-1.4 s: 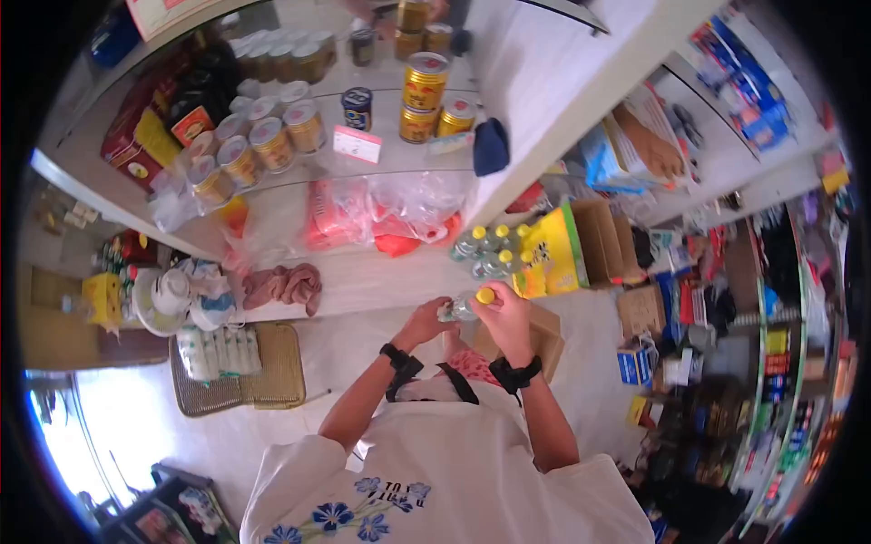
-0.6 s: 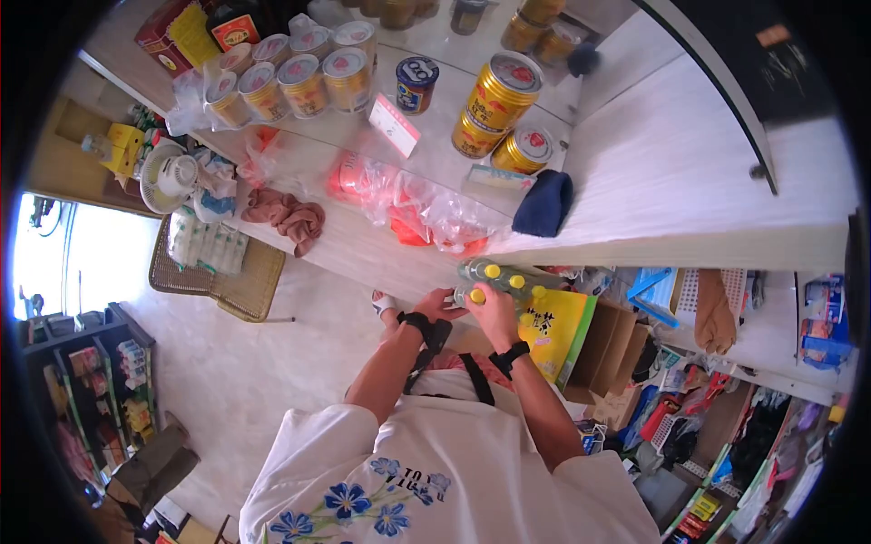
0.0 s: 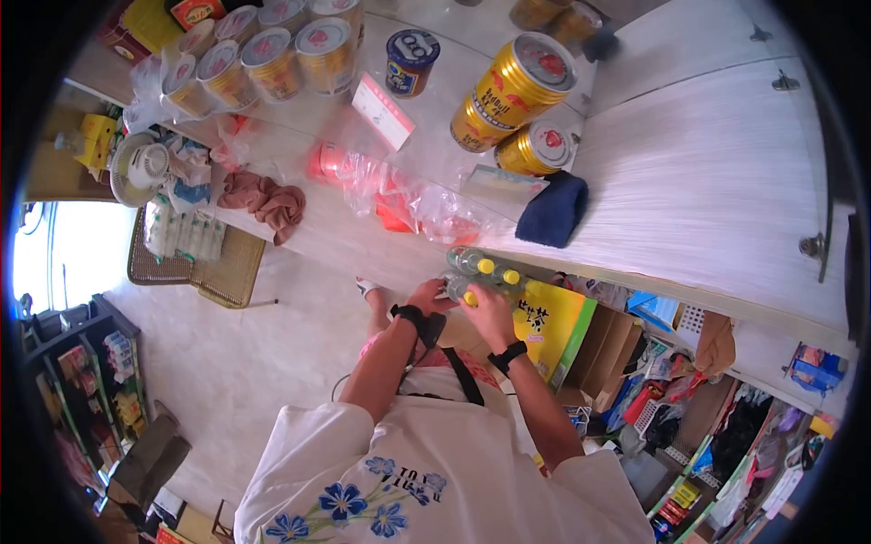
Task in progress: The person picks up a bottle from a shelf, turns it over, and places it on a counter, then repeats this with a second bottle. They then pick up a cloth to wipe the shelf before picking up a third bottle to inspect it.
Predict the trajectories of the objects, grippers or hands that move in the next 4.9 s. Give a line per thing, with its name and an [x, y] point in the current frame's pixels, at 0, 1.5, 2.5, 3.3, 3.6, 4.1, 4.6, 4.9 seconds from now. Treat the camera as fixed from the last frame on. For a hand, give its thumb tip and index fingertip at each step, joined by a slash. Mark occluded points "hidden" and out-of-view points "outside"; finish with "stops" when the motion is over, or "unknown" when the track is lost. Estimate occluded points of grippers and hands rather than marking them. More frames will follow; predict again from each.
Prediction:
left hand: [455, 295]/[454, 284] [428, 272]/[439, 271] [357, 310]/[355, 304] [308, 417]/[307, 411] [302, 460]/[302, 453] [300, 538]/[299, 533] outside outside
right hand: [461, 299]/[470, 288] [469, 307]/[484, 290] [280, 430]/[277, 428] [205, 427]/[204, 419] [211, 462]/[213, 456] [228, 508]/[227, 501] [239, 535]/[238, 532] outside

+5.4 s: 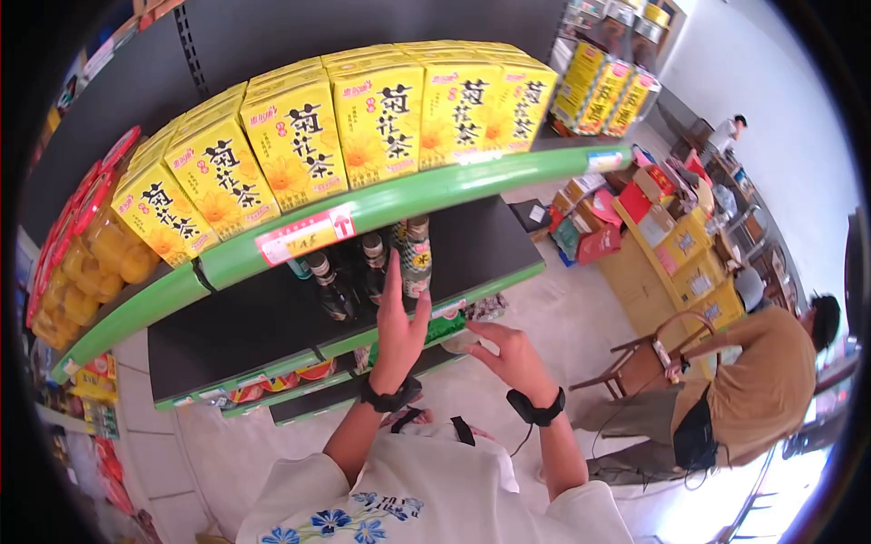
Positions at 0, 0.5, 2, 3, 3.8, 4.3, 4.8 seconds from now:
patterned glass bottle with gold cap: [416, 258] hidden [457, 281] [305, 485] [182, 497] [140, 482] [112, 482]
left hand: [425, 294]/[395, 254] [437, 263]/[411, 231] [483, 284]/[451, 262] [318, 503]/[285, 497] [179, 502]/[168, 503] [136, 484]/[129, 485] [105, 481]/[99, 480]
right hand: [471, 349]/[472, 326] [420, 248]/[415, 224] [474, 272]/[458, 241] [297, 521]/[274, 508] [160, 509]/[151, 504] [119, 489]/[113, 484] [95, 485]/[89, 478]

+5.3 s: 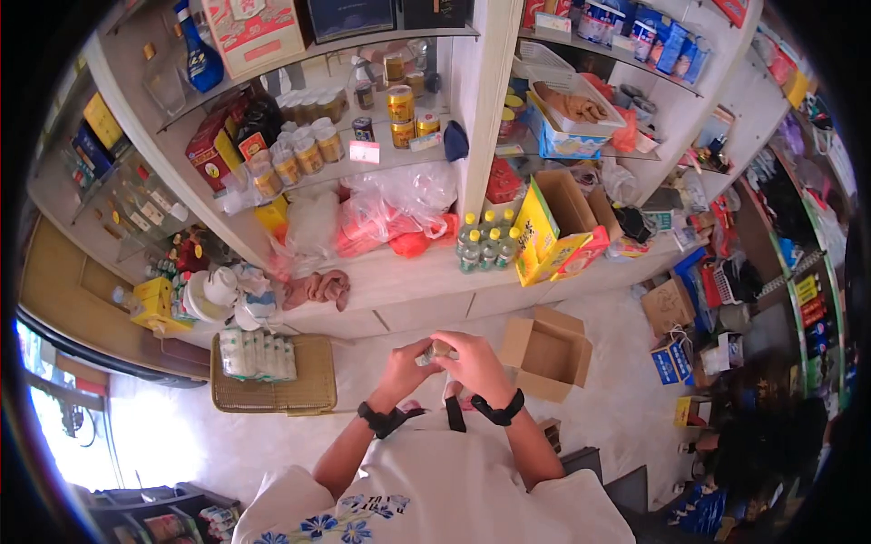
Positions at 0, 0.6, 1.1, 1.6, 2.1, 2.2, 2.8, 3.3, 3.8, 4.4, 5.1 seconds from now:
patterned glass bottle with gold cap: [433, 354] [429, 259] [449, 227] [456, 229] [458, 227] [458, 227] [461, 227] [463, 226] [466, 223] [456, 244] hidden
left hand: [440, 367]/[435, 344] [429, 277]/[431, 265] [432, 249]/[430, 245] [433, 249]/[432, 243] [428, 246]/[427, 239] [429, 245]/[429, 238] [430, 243]/[429, 236] [425, 236]/[423, 230] [433, 230]/[433, 223] [459, 321]/[461, 324] [434, 538]/[437, 538]
right hand: [438, 360]/[436, 335] [434, 267]/[431, 257] [430, 240]/[432, 233] [438, 228]/[441, 226] [438, 225]/[442, 223] [438, 226]/[441, 224] [439, 224]/[443, 222] [439, 223]/[444, 219] [446, 226]/[454, 220] [444, 366]/[448, 363] [418, 539]/[422, 538]

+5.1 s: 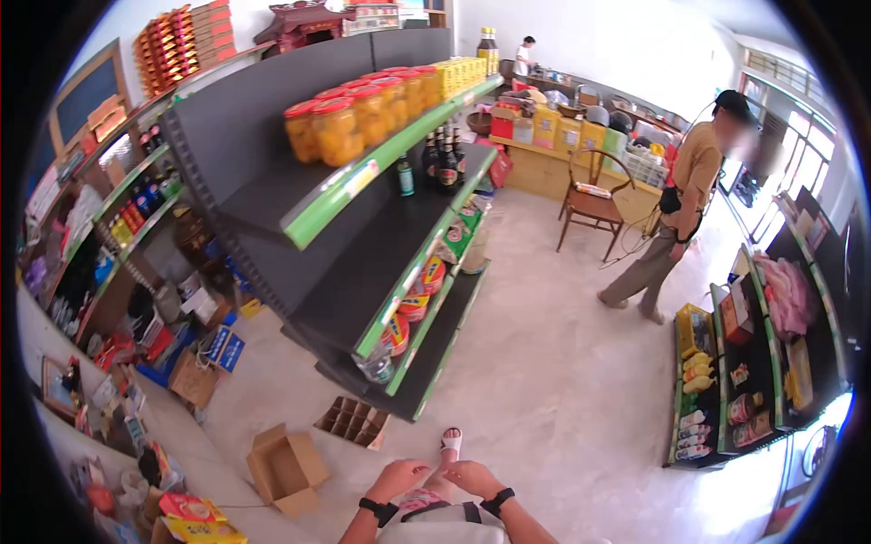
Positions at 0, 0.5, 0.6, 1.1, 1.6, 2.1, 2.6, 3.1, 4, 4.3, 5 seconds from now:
patterned glass bottle with gold cap: hidden hidden hidden [452, 143] [452, 143] hidden hidden hidden [475, 129] [479, 128] [500, 141]
left hand: [426, 474]/[428, 469] [435, 309]/[436, 296] [440, 295]/[440, 280] [459, 312]/[452, 308] [491, 264]/[486, 263] [489, 179]/[486, 176] [494, 146]/[490, 141] [472, 140]/[462, 138] [480, 126]/[467, 127] [487, 127]/[475, 127] [506, 141]/[495, 143]
right hand: [447, 476]/[445, 471] [523, 403]/[525, 399] [525, 400]/[527, 397] [549, 321]/[549, 327] [540, 229]/[537, 231] [504, 156]/[499, 157] [462, 141]/[457, 138] [455, 142]/[448, 139] [476, 117]/[469, 117] [483, 119]/[474, 118] [507, 133]/[496, 130]

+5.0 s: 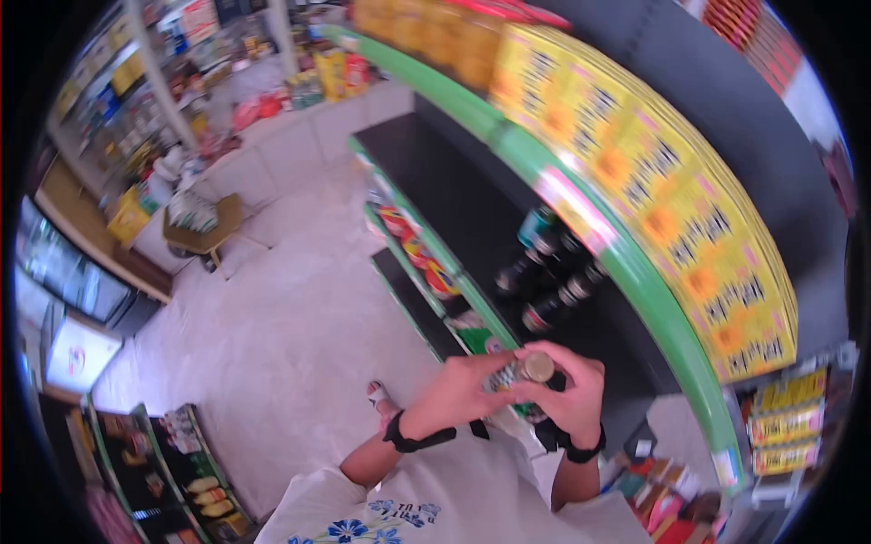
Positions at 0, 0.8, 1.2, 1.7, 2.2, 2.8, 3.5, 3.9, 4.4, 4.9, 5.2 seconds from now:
patterned glass bottle with gold cap: [516, 374] [286, 271] [273, 205] [274, 139] [265, 115] [268, 104] [287, 96] [286, 102] stops
left hand: [515, 396]/[516, 357] [276, 282]/[273, 257] [269, 206]/[266, 192] [274, 137]/[272, 130] [264, 110]/[264, 107] [266, 101]/[266, 95] [282, 94]/[284, 90] [282, 98]/[283, 96] stops
right hand: [515, 385]/[527, 349] [261, 265]/[259, 240] [253, 188]/[254, 172] [259, 119]/[260, 111] [252, 98]/[255, 91] [259, 89]/[262, 83] [280, 85]/[280, 82] stops

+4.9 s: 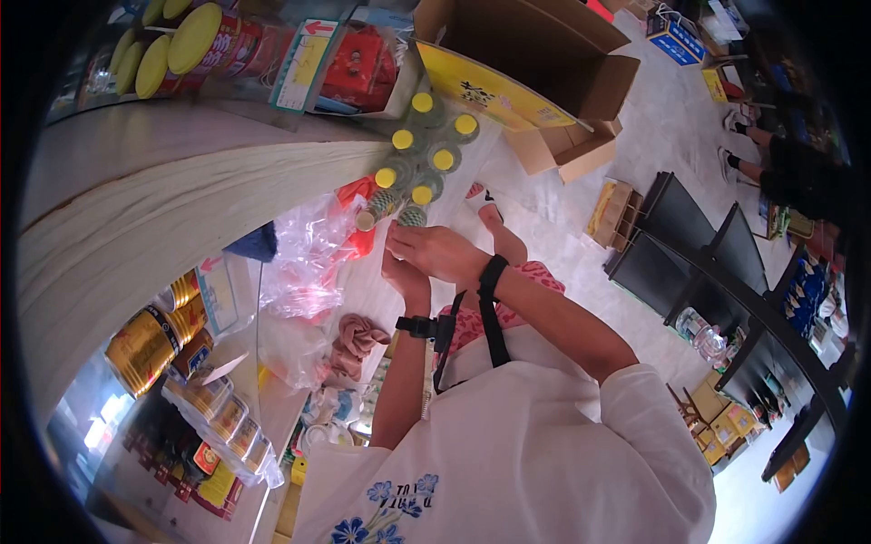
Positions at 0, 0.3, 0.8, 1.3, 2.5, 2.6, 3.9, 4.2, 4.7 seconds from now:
left hand: [409, 238]/[393, 222] [412, 237]/[396, 226] [418, 240]/[400, 227] [402, 278]/[402, 266] [477, 335]/[477, 327] [525, 337]/[520, 329] [676, 383]/[675, 378] [700, 419]/[700, 415] [734, 441]/[742, 435]
right hand: [412, 257]/[391, 243] [407, 254]/[392, 237] [408, 270]/[401, 260] [486, 301]/[488, 296] [562, 422]/[558, 425] [562, 419]/[555, 422] [681, 446]/[680, 442] [696, 460]/[696, 456] [735, 451]/[737, 447]

